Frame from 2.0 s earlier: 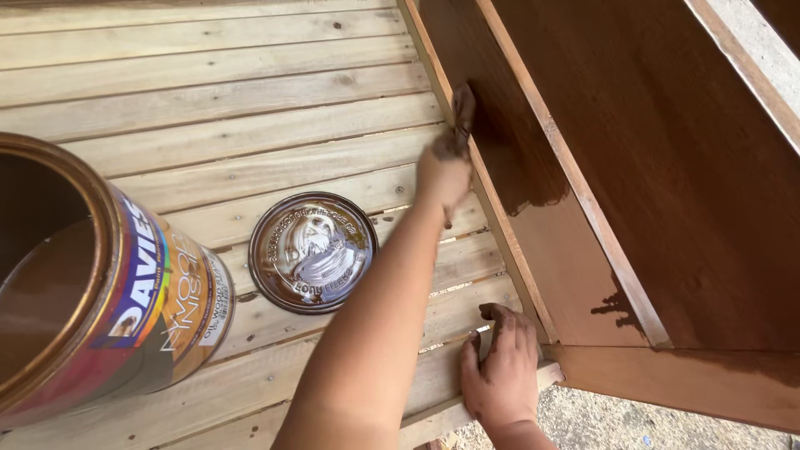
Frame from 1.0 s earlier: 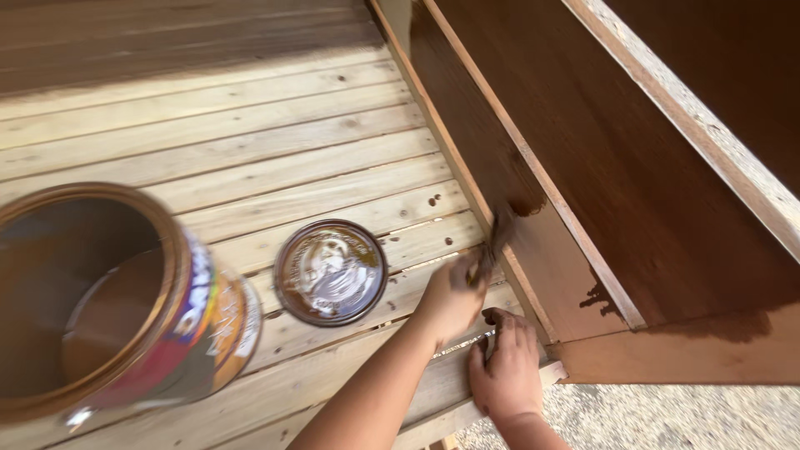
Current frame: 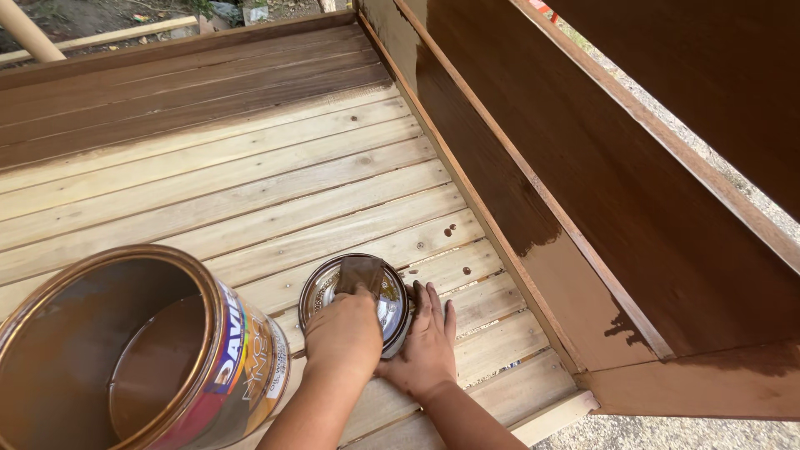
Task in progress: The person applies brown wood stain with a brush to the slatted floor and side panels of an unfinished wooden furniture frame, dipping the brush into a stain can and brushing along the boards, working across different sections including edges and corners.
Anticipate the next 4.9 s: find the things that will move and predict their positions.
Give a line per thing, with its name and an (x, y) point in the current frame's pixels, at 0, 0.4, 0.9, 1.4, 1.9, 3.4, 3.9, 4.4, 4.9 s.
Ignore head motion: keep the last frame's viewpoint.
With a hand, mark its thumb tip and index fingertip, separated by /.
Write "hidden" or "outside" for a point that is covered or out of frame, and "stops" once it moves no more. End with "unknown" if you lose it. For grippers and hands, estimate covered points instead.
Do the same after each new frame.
paintbrush with orange handle: (358, 283) (369, 322) (419, 288) (532, 250) (542, 257) (526, 256) (519, 269) (518, 277) (518, 281)
left hand: (361, 322)/(355, 298) (358, 358)/(348, 348) (416, 322)/(414, 290) (544, 292)/(540, 266) (553, 308)/(547, 284) (538, 296)/(533, 279) (531, 292)/(536, 302) (522, 311)/(519, 282) (522, 312)/(528, 313)
right hand: (362, 364)/(424, 282) (376, 339)/(426, 277) (458, 356)/(488, 300) (632, 429)/(672, 411) (640, 425)/(682, 405) (631, 439)/(664, 413) (620, 438)/(654, 411) stops

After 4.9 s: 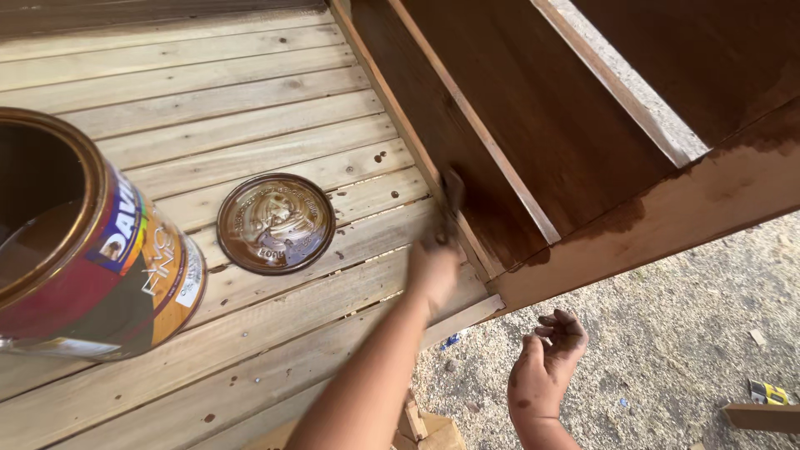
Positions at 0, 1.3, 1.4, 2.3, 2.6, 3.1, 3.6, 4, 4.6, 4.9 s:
paintbrush with orange handle: (449, 210) (475, 263) (495, 295) (468, 263) (489, 291) (472, 267) (488, 296) (479, 280) (486, 290) (477, 233)
left hand: (451, 238)/(457, 241) (482, 288)/(459, 261) (488, 303)/(464, 279) (478, 290)/(464, 259) (486, 305)/(457, 272) (480, 302)/(453, 265) (482, 310)/(465, 272) (475, 295)/(454, 256) (485, 306)/(459, 251) (485, 274)/(478, 232)

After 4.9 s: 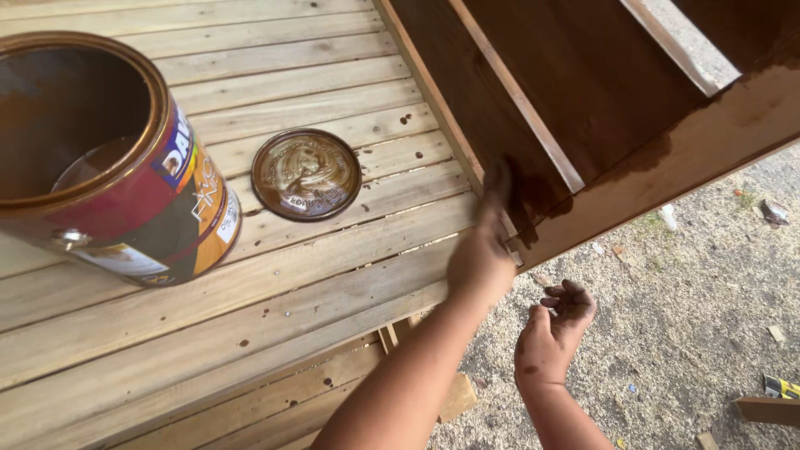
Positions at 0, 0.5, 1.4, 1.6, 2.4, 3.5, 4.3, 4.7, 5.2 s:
paintbrush with orange handle: (498, 200) (475, 163) (472, 172) (498, 216) (445, 113) (513, 196) (396, 14) (444, 136) (306, 190)
left hand: (504, 240)/(499, 199) (481, 198)/(476, 147) (470, 212)/(470, 157) (492, 259)/(495, 212) (449, 148)/(449, 108) (506, 218)/(501, 177) (399, 38)/(395, 16) (438, 161)/(438, 142) (316, 231)/(297, 188)
right hand: (537, 310)/(566, 284) (550, 311)/(581, 289) (546, 307)/(573, 282) (536, 297)/(563, 272) (542, 307)/(573, 292) (515, 273)/(534, 261) (498, 256)/(500, 242) (475, 265)/(480, 246) (346, 261)/(396, 202)

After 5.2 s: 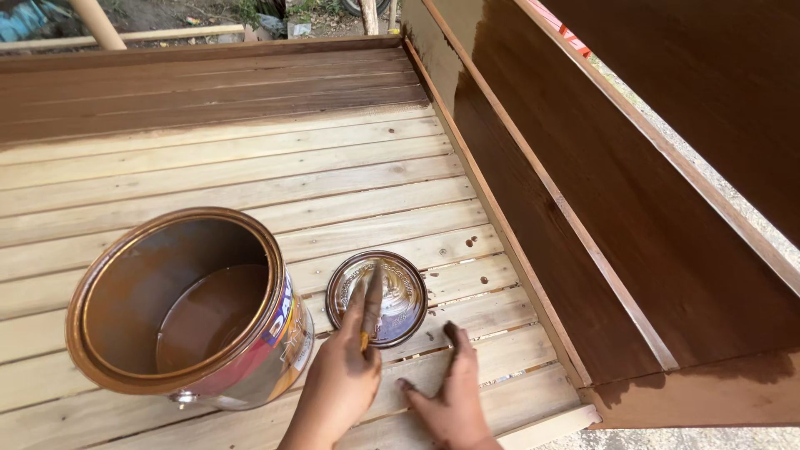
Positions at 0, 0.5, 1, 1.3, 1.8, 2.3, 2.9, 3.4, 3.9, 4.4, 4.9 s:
paintbrush with orange handle: (371, 306) (374, 327) (377, 292) (396, 314) (357, 342) (373, 334) (549, 315) (763, 289) (529, 389) (739, 322) (569, 375)
left hand: (378, 350)/(363, 302) (386, 341)/(375, 301) (389, 287)/(382, 266) (412, 318)/(411, 299) (378, 345)/(374, 338) (384, 341)/(380, 319) (517, 290)/(536, 265) (796, 261)/(784, 222) (544, 376)/(544, 363) outside (579, 369)/(580, 344)
right hand: (402, 380)/(457, 323) (389, 386)/(447, 321) (369, 361)/(446, 296) (374, 355)/(447, 300) (377, 363)/(450, 297) (390, 377)/(450, 299) (580, 421)/(615, 406) outside outside outside outside

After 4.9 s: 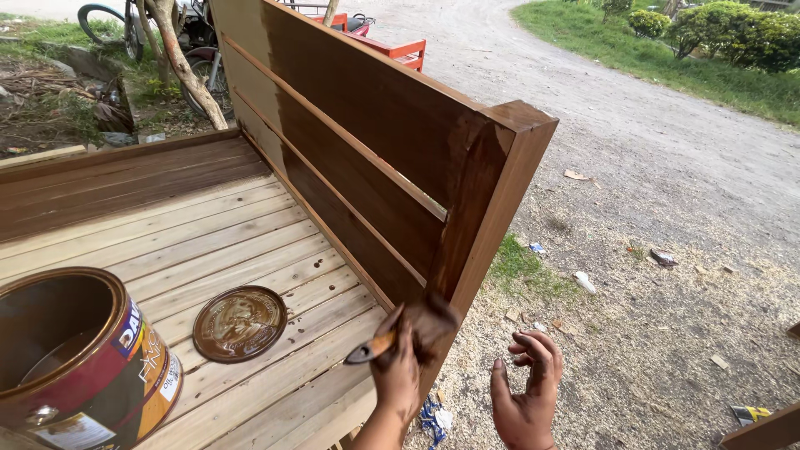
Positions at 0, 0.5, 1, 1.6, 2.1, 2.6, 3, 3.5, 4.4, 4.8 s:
paintbrush with orange handle: (402, 334) (420, 257) (415, 295) (453, 269) (463, 257) (470, 244) (445, 287) (457, 308) (440, 286) (438, 278)
left hand: (405, 325)/(406, 311) (436, 248)/(436, 237) (431, 285)/(436, 283) (469, 277)/(470, 252) (487, 239)/(502, 216) (495, 234)/(509, 212) (462, 278)/(476, 251) (467, 299)/(473, 273) (434, 294)/(437, 261) (445, 274)/(443, 245)
right hand: (497, 364)/(517, 337) (485, 361)/(506, 334) (481, 359)/(499, 332) (497, 364)/(516, 335) (503, 356)/(520, 329) (498, 352)/(516, 325) (496, 354)/(514, 327) (503, 364)/(523, 337) (500, 373)/(519, 344) (498, 374)/(517, 345)

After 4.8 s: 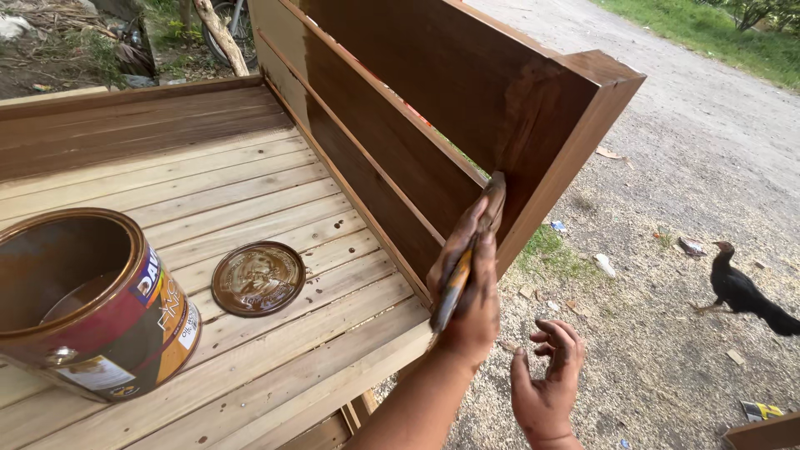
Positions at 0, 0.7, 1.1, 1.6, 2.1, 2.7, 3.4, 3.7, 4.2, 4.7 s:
paintbrush with orange handle: (471, 250) (513, 188) (500, 244) (461, 302) (446, 329) (413, 323) (392, 320) (418, 308) (408, 338) (442, 227)
left hand: (481, 246)/(479, 214) (527, 175)/(531, 130) (515, 227)/(516, 188) (472, 289)/(472, 263) (457, 317)/(462, 295) (419, 311)/(437, 303) (403, 310)/(406, 303) (435, 298)/(441, 301) (418, 324)/(412, 311) (457, 208)/(462, 196)
right hand: (518, 352)/(543, 326) (515, 343)/(539, 315) (508, 343)/(535, 316) (515, 352)/(541, 328) (514, 372)/(537, 346) (517, 378)/(537, 352) (510, 378)/(527, 352) (513, 376)/(531, 351) (502, 366)/(520, 340) (501, 361)/(523, 335)

